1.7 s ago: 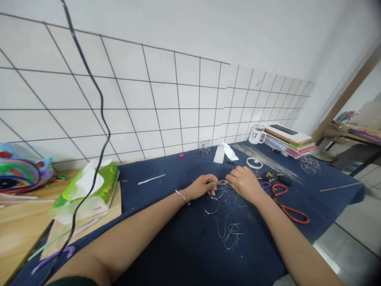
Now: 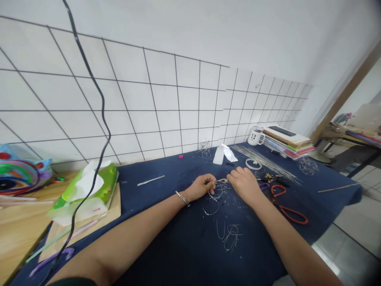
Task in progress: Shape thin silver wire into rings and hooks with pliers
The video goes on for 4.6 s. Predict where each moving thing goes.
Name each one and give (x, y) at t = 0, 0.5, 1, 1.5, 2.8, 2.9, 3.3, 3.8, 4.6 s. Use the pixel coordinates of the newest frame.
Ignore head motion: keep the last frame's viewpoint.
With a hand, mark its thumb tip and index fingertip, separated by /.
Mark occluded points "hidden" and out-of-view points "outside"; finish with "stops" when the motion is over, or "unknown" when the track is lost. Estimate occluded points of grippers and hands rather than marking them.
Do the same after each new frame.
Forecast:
right hand: (231, 179)/(232, 181) (231, 179)/(232, 181) (231, 179)/(231, 180) (231, 179)/(231, 180) (232, 178)/(229, 175) (233, 178)/(230, 174) (233, 179)/(230, 177) (232, 179)/(231, 179) (222, 188)/(221, 186)

